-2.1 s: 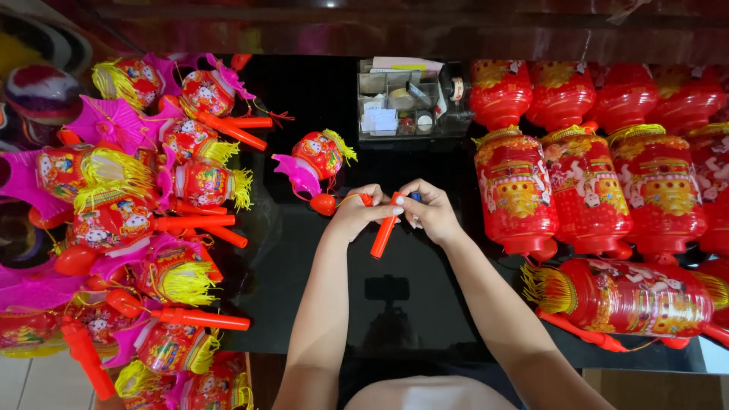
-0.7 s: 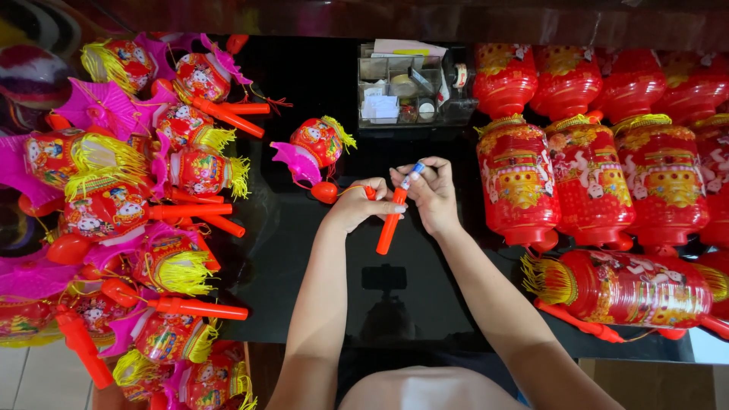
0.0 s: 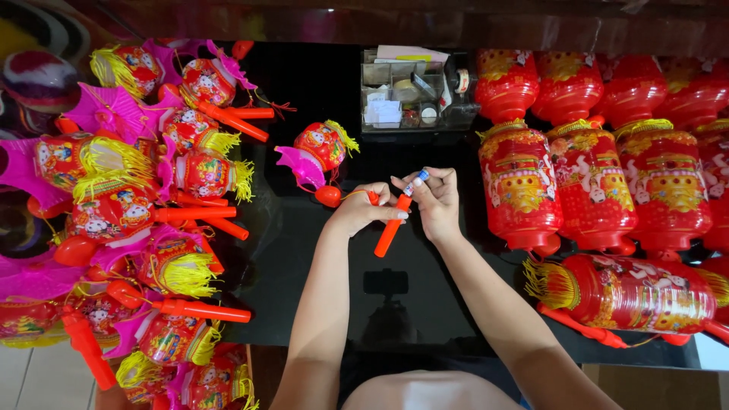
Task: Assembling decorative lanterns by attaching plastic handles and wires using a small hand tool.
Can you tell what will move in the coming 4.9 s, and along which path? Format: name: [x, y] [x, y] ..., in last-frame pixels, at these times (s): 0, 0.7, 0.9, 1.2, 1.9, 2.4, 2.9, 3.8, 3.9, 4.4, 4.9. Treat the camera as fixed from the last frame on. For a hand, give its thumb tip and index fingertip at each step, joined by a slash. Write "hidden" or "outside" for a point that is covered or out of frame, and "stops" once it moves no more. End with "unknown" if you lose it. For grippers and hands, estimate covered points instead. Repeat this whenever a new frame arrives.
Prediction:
small red lantern with pink top and yellow tassel: [319, 147] [319, 147] [319, 147] [319, 147] [319, 147] [319, 147] [311, 138] [310, 129] stops
red plastic handle tube: [392, 227] [391, 221] [394, 214] [386, 185] [378, 193] [380, 190] [391, 187] [389, 177] [388, 179] [388, 178] [397, 186]
pair of blue and white batteries: [416, 182] [401, 179] [396, 179] [380, 158] [356, 178] [359, 173] hidden hidden hidden hidden hidden
left hand: [406, 217]/[378, 207] [402, 207]/[375, 201] [403, 199]/[375, 196] [391, 176]/[365, 185] [344, 156]/[354, 165] [353, 160]/[359, 157] [369, 167]/[372, 155] [378, 167]/[373, 150] [379, 168]/[374, 150] [380, 169]/[375, 152] [384, 172]/[380, 155]
right hand: [417, 180]/[430, 171] [410, 184]/[408, 187] [403, 188]/[398, 172] [388, 202]/[388, 176] [384, 207]/[381, 189] [385, 205]/[386, 189] [392, 199]/[394, 185] [403, 187]/[395, 187] [404, 187]/[394, 183] [400, 190]/[398, 181] [393, 196]/[405, 175]

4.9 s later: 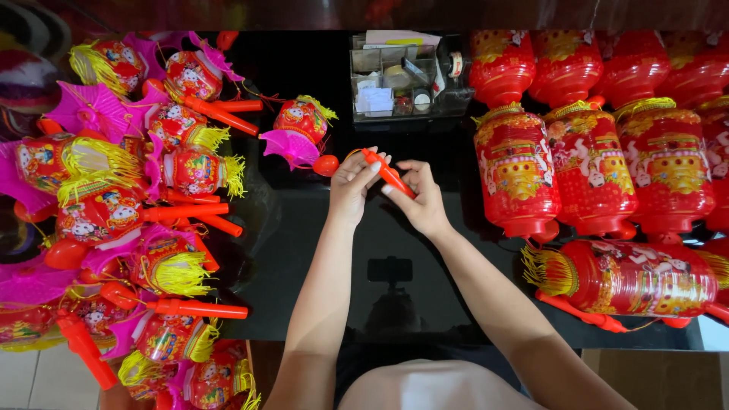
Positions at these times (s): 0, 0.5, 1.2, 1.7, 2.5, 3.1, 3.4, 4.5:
small red lantern with pink top and yellow tassel: [300, 123] [299, 124] [298, 124] [300, 123] [312, 138] [310, 135] [313, 131] [315, 125]
red plastic handle tube: [393, 178] [394, 180] [392, 184] [393, 184] [398, 205] [402, 208] [403, 196] [419, 213]
left hand: [380, 165]/[375, 147] [382, 167]/[378, 147] [385, 169]/[381, 150] [385, 165]/[378, 151] [391, 180]/[392, 164] [390, 196]/[397, 172] [384, 181]/[390, 158] [335, 166]/[319, 128]
right hand: [389, 189]/[402, 167] [389, 188]/[395, 169] [397, 182]/[387, 186] [389, 193]/[396, 176] [399, 205]/[390, 193] [407, 199]/[397, 212] [404, 188]/[394, 191] [408, 211]/[403, 204]

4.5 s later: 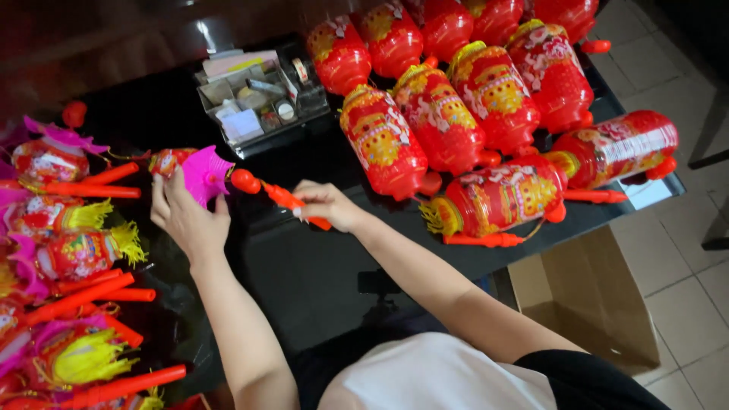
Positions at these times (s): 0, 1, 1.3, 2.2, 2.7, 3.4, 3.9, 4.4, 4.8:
small red lantern with pink top and yellow tassel: [180, 169] [215, 192] [226, 208] [259, 243] [239, 237] [203, 224] [214, 232] [219, 264] [143, 279]
red plastic handle tube: [305, 212] [307, 209] [306, 208] [315, 208] [310, 198] [293, 180] [296, 193] [309, 208] [309, 199]
left hand: [219, 200]/[178, 170] [250, 210]/[204, 158] [264, 219]/[214, 163] [259, 226]/[270, 217] [286, 241]/[245, 208] [262, 223]/[220, 216] [274, 227]/[226, 220] [226, 234]/[239, 244] [306, 226]/[304, 235]
right hand: [294, 214]/[288, 210] [300, 192]/[292, 195] [300, 186]/[294, 189] [303, 186]/[297, 193] [302, 195]/[302, 192] [296, 204]/[292, 190] [295, 207]/[296, 184] [297, 192]/[290, 195] [302, 185]/[293, 194]

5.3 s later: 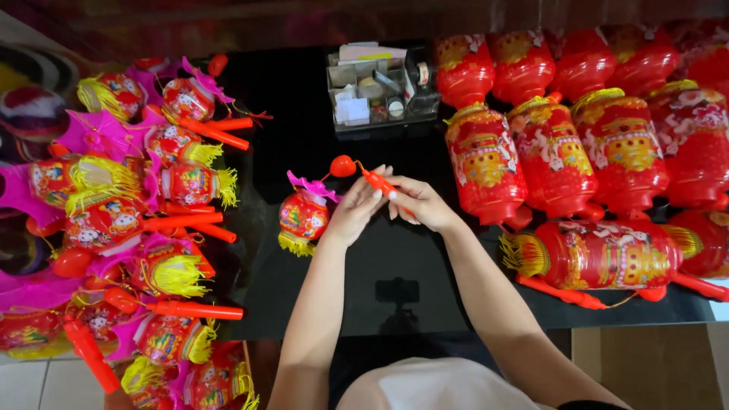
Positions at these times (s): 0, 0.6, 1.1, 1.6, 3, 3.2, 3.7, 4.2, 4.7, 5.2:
red plastic handle tube: [394, 196] [389, 184] [389, 186] [383, 186] [383, 180] [383, 180] [382, 180] [384, 180] [359, 211] [395, 189]
pair of blue and white batteries: hidden hidden hidden hidden hidden hidden hidden hidden [351, 176] [370, 209]
left hand: [382, 192]/[383, 166] [360, 175]/[363, 166] [360, 175]/[362, 165] [357, 176]/[358, 171] [349, 169]/[353, 167] [349, 169]/[353, 166] [347, 169]/[352, 165] [348, 169]/[352, 166] [346, 169]/[354, 168] [375, 181]/[387, 182]
right hand: [391, 193]/[377, 183] [389, 185]/[381, 173] [388, 187]/[394, 196] [396, 181]/[401, 202] [392, 184]/[396, 182] [391, 182]/[394, 185] [389, 187]/[395, 176] [389, 186]/[394, 175] [364, 226]/[358, 222] [401, 181]/[402, 170]

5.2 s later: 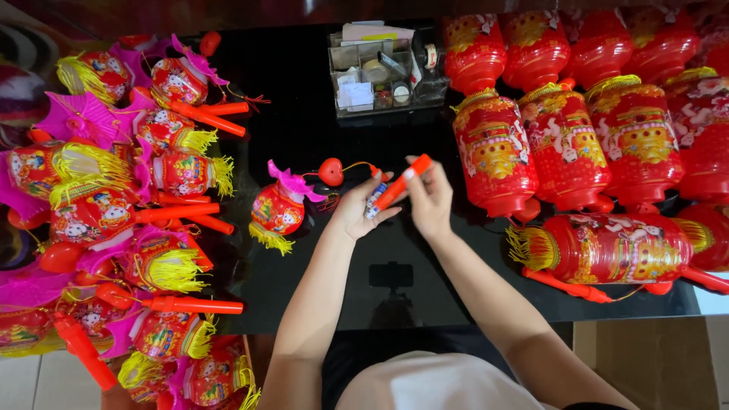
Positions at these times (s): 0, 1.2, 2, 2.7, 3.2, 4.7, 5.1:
red plastic handle tube: [402, 182] [394, 198] [401, 179] [382, 200] [378, 202] [387, 194] [381, 190]
pair of blue and white batteries: [375, 202] hidden hidden [399, 171] stops
left hand: [379, 172]/[392, 173] [379, 173]/[382, 164] [372, 170]/[372, 157] [353, 164]/[358, 156] [347, 164]/[356, 157] [356, 166]/[357, 158] [353, 166]/[354, 153]
right hand: [408, 174]/[410, 162] [379, 191]/[376, 187] [396, 178]/[400, 156] [375, 199]/[372, 196] [374, 202]/[370, 199] [382, 198]/[385, 191] [386, 191]/[381, 198]

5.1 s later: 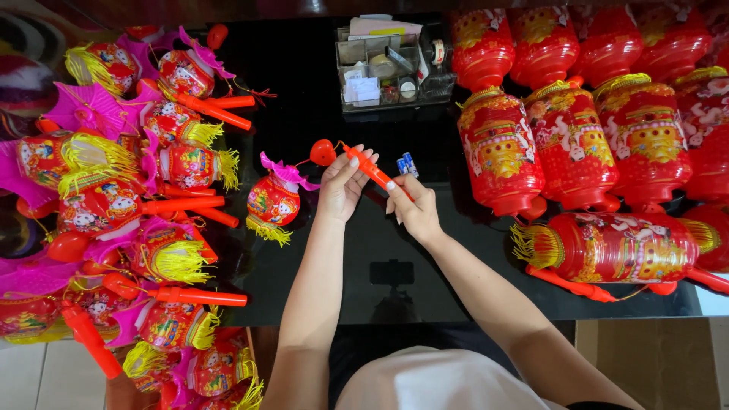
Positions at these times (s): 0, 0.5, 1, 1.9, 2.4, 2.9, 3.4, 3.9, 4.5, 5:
right hand: [391, 184]/[386, 191] [381, 193]/[389, 183] [384, 188]/[383, 187] [385, 185]/[386, 183] [384, 187]/[388, 183] [382, 189]/[387, 186] [387, 184]/[381, 190] [387, 185]/[387, 190] [385, 184]/[382, 190] [384, 184]/[370, 203]

